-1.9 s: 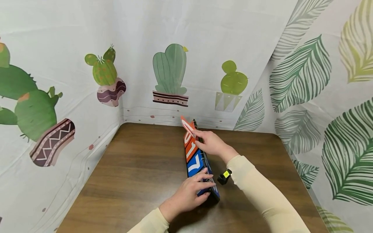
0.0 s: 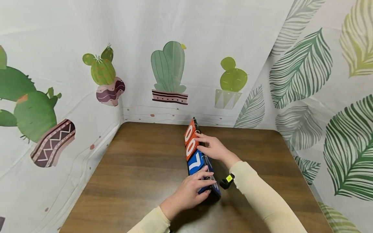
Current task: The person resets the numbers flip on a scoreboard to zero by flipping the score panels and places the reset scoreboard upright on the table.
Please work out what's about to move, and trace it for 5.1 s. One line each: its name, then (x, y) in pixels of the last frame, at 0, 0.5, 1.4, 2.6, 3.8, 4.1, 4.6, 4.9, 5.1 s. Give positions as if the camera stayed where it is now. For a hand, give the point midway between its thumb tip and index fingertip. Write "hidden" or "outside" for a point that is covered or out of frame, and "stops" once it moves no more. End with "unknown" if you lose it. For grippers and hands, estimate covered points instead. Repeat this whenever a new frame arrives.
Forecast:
left hand: (209, 186) (210, 186) (209, 181) (193, 132) stops
right hand: (191, 143) (204, 154) (205, 157) (204, 157) (206, 156) (210, 157) (215, 159) (212, 161) (212, 162)

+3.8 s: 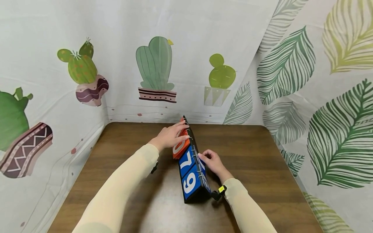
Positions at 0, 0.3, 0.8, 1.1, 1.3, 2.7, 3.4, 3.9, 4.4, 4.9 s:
right hand: (197, 155) (201, 156) (206, 158) (203, 159) (202, 161) (198, 159) (206, 159) (208, 158) (209, 160) (211, 156)

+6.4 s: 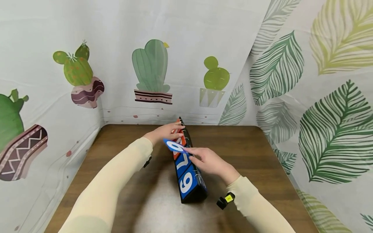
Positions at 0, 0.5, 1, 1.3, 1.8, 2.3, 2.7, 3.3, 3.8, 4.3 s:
right hand: (182, 153) (181, 158) (180, 159) (180, 158) (188, 154) (182, 159) (181, 162) (184, 158) (180, 162) (182, 158)

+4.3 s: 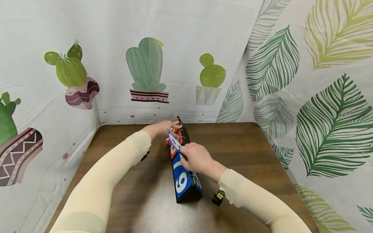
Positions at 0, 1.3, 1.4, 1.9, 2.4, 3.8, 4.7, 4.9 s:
right hand: (179, 157) (188, 146) (183, 148) (169, 166) (173, 164) (189, 153) (200, 158) (201, 159)

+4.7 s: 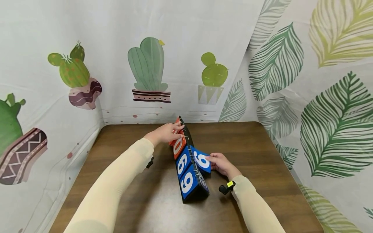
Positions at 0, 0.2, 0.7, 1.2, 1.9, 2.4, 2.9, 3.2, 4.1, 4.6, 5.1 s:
right hand: (202, 158) (203, 158) (202, 157) (212, 152) (194, 150) (184, 156) (181, 151) (183, 148) (179, 165) (181, 166) (184, 149)

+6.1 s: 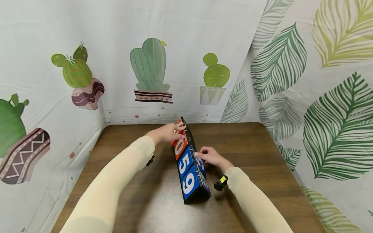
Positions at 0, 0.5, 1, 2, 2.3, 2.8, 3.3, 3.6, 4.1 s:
right hand: (193, 155) (198, 157) (210, 154) (204, 141) (188, 148) (180, 157) (179, 163) (180, 162) (186, 158)

